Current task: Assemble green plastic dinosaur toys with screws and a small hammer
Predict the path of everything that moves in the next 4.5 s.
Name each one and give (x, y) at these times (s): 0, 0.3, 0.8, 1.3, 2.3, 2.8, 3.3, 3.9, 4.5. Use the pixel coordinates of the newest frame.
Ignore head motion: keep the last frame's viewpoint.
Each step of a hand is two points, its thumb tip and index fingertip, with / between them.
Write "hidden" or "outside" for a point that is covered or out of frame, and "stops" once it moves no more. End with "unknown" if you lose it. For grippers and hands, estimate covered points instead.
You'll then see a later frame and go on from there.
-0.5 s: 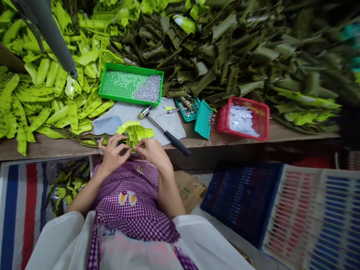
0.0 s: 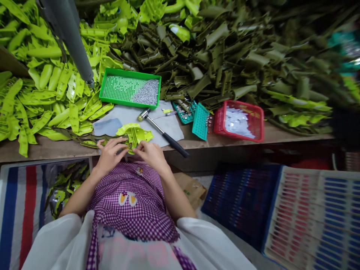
long dark olive curved jaw piece: (87, 140) (89, 137) (87, 135) (90, 135) stops
left hand: (129, 149)/(129, 148) (131, 145)/(130, 143) (124, 144)/(125, 143) (126, 145)/(126, 143) (126, 145)/(128, 144) (125, 147)/(126, 144) (126, 143)/(125, 144) (127, 143)/(125, 144) (127, 142)/(122, 141)
right hand: (134, 148)/(138, 152) (134, 149)/(134, 145) (134, 149)/(127, 142) (134, 151)/(129, 144) stops

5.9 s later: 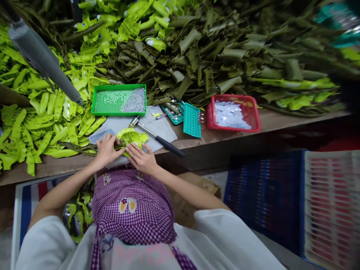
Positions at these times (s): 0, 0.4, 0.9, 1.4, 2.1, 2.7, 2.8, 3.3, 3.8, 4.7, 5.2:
lime green dinosaur shell half, ribbed inside: (132, 138) (129, 137) (130, 139) (129, 137) (128, 138) (126, 152) (126, 149) (128, 131) (124, 131) hidden hidden
long dark olive curved jaw piece: (88, 148) (80, 147) stops
lime green dinosaur shell half with blue eye: hidden hidden hidden (142, 13) (141, 91) (129, 131) (128, 137) (134, 142) (130, 142) (130, 142) (124, 141)
left hand: (124, 147)/(118, 144) (123, 103)/(123, 99) (155, 38)/(151, 35) (134, 12)/(122, 19) (124, 82)/(135, 79) (111, 145)/(107, 135) (111, 150)/(106, 142) (118, 153)/(114, 144) (115, 153)/(111, 143) (114, 153)/(111, 145) (112, 155)/(109, 146)
right hand: (130, 159)/(125, 148) (129, 157)/(124, 148) (128, 158)/(124, 148) (128, 158)/(124, 148) (128, 158)/(123, 149) (132, 164)/(129, 152) (131, 166)/(132, 156) (130, 167)/(132, 157) (131, 167)/(133, 157) (149, 139)/(144, 126) (130, 143)/(125, 132)

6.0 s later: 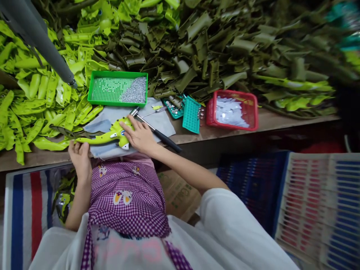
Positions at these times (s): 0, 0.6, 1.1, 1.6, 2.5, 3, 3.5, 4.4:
gray electric screwdriver: (40, 43) (40, 43) (40, 43) (40, 43) (97, 47) (96, 47) (65, 94) (62, 118)
left hand: (88, 142)/(77, 140) (130, 147)/(127, 141) (78, 140)/(81, 141) (79, 137)/(80, 139) (84, 135)/(83, 134) (85, 134)/(84, 135) (84, 135)/(85, 136) (83, 137)/(84, 138)
right hand: (124, 133)/(120, 122) (125, 135)/(121, 123) (128, 135)/(123, 125) (78, 78)/(79, 46) (86, 50)/(85, 59) (86, 49)/(86, 59) (55, 107)/(58, 110) (49, 132)/(63, 131)

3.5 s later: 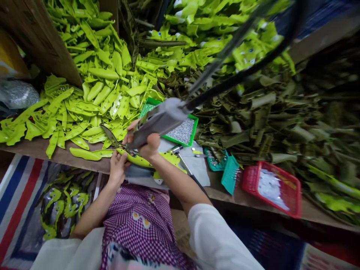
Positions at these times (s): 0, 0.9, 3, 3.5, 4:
lime green dinosaur shell half with blue eye: (166, 163) (168, 166) (178, 169) (174, 168) (171, 162)
gray electric screwdriver: (159, 122) (129, 136) hidden (200, 137) (217, 83)
left hand: (129, 152)/(124, 151) (128, 154)/(123, 152) (143, 159)/(131, 151) (143, 157)/(130, 150) (146, 157)/(131, 142)
right hand: (157, 138)/(133, 128) (120, 148)/(120, 145) unknown

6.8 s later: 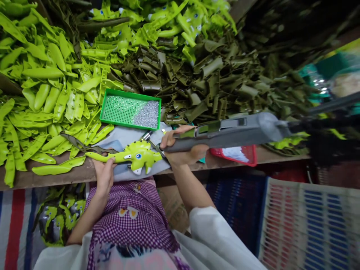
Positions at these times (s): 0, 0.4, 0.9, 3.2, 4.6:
lime green dinosaur shell half with blue eye: (141, 156) (142, 156) (140, 154) (137, 156) (159, 171)
gray electric screwdriver: (232, 133) (186, 127) (187, 75) (163, 163) (53, 84)
left hand: (115, 158)/(101, 150) (115, 158)/(102, 152) (115, 157)/(101, 149) (115, 161)/(98, 147) (96, 161)/(98, 156)
right hand: (201, 151)/(176, 135) (172, 142)/(160, 135) (160, 96)/(146, 96) (144, 189)/(139, 176) (179, 167)/(175, 176)

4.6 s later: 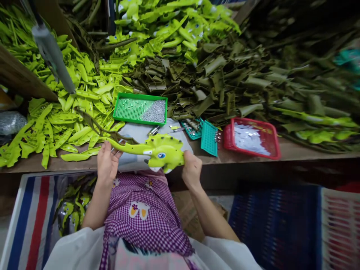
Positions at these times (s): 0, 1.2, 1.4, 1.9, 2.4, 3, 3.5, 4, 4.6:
lime green dinosaur shell half, ribbed inside: hidden hidden hidden (133, 157) (127, 146) hidden hidden hidden hidden
long dark olive curved jaw piece: (104, 133) (85, 151) (88, 135) (81, 165) (82, 166) (84, 149) (83, 148) (82, 147) (85, 155)
lime green dinosaur shell half with blue eye: (163, 152) (171, 159) (169, 144) (134, 169) (129, 157) (127, 149) (128, 148) (129, 147) (128, 150)
dark olive plastic handle piece: hidden hidden hidden hidden hidden hidden hidden (187, 34) (168, 128)
left hand: (109, 140)/(112, 140) (121, 164)/(121, 157) (110, 156)/(102, 153) unknown

